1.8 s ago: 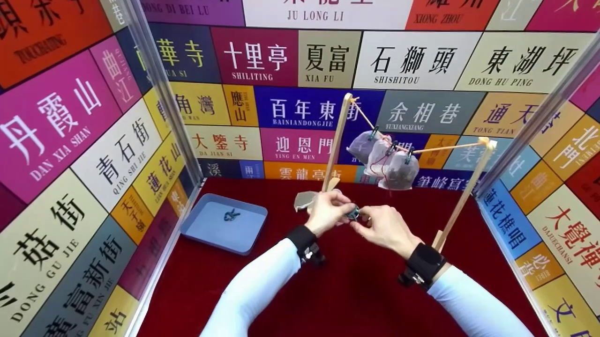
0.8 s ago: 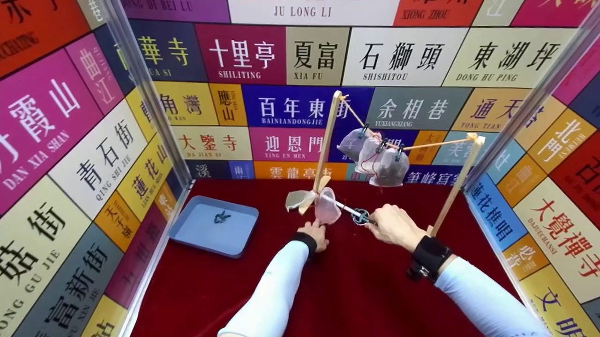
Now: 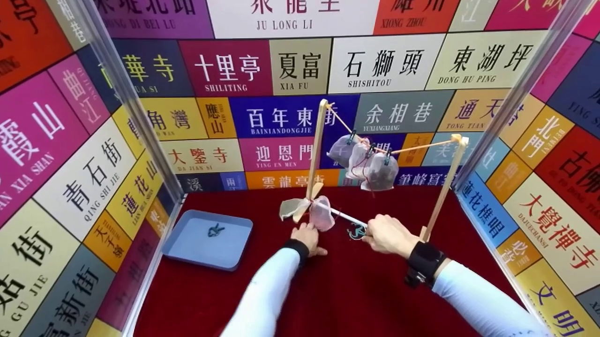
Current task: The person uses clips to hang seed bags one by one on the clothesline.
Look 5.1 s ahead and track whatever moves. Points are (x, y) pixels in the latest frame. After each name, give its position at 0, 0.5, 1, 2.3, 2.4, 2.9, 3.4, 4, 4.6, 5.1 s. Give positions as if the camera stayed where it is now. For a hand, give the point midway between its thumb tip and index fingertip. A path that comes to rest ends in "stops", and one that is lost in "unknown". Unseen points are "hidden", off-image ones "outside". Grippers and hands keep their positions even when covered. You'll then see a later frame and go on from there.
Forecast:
teal clip: (357, 231) (351, 235) (350, 228) (353, 121) (352, 120) (349, 121) (343, 129) stops
pinkish white mesh seed bag: (322, 214) (307, 241) (317, 244) (326, 141) (330, 141) (332, 136) (331, 140) stops
left hand: (325, 241) (305, 238) (315, 238) (321, 135) (322, 134) (325, 125) (330, 127) (309, 164) (238, 191) (223, 231)
right hand: (373, 238) (367, 241) (365, 232) (374, 112) (374, 110) (371, 108) (360, 124) (363, 142) (354, 179) (358, 206)

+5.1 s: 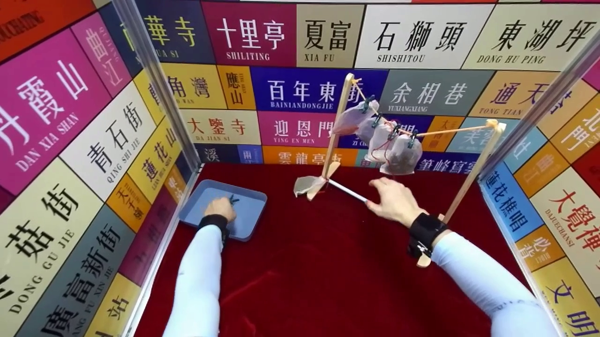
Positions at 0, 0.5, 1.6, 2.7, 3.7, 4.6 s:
teal clip: (233, 200) (232, 198) hidden (294, 192) (352, 210) (363, 222)
left hand: (238, 202) (242, 204) (243, 216) (305, 192) (344, 199) (332, 191)
right hand: (375, 189) (370, 206) (372, 220) (358, 217) (368, 214) (377, 226)

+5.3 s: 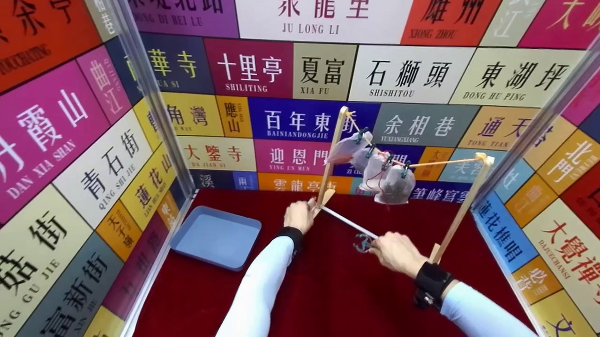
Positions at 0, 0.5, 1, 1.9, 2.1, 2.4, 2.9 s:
teal clip: (363, 243) (361, 212) (422, 158) (429, 179) (428, 181) (420, 182) hidden
grayish mesh seed bag: (312, 208) (327, 234) (385, 233) (409, 201) (411, 201) (413, 201) hidden
left hand: (319, 206) (339, 218) (391, 223) (417, 180) (420, 176) (419, 171) unknown
right hand: (378, 248) (380, 212) (444, 158) (443, 166) (444, 168) (439, 177) unknown

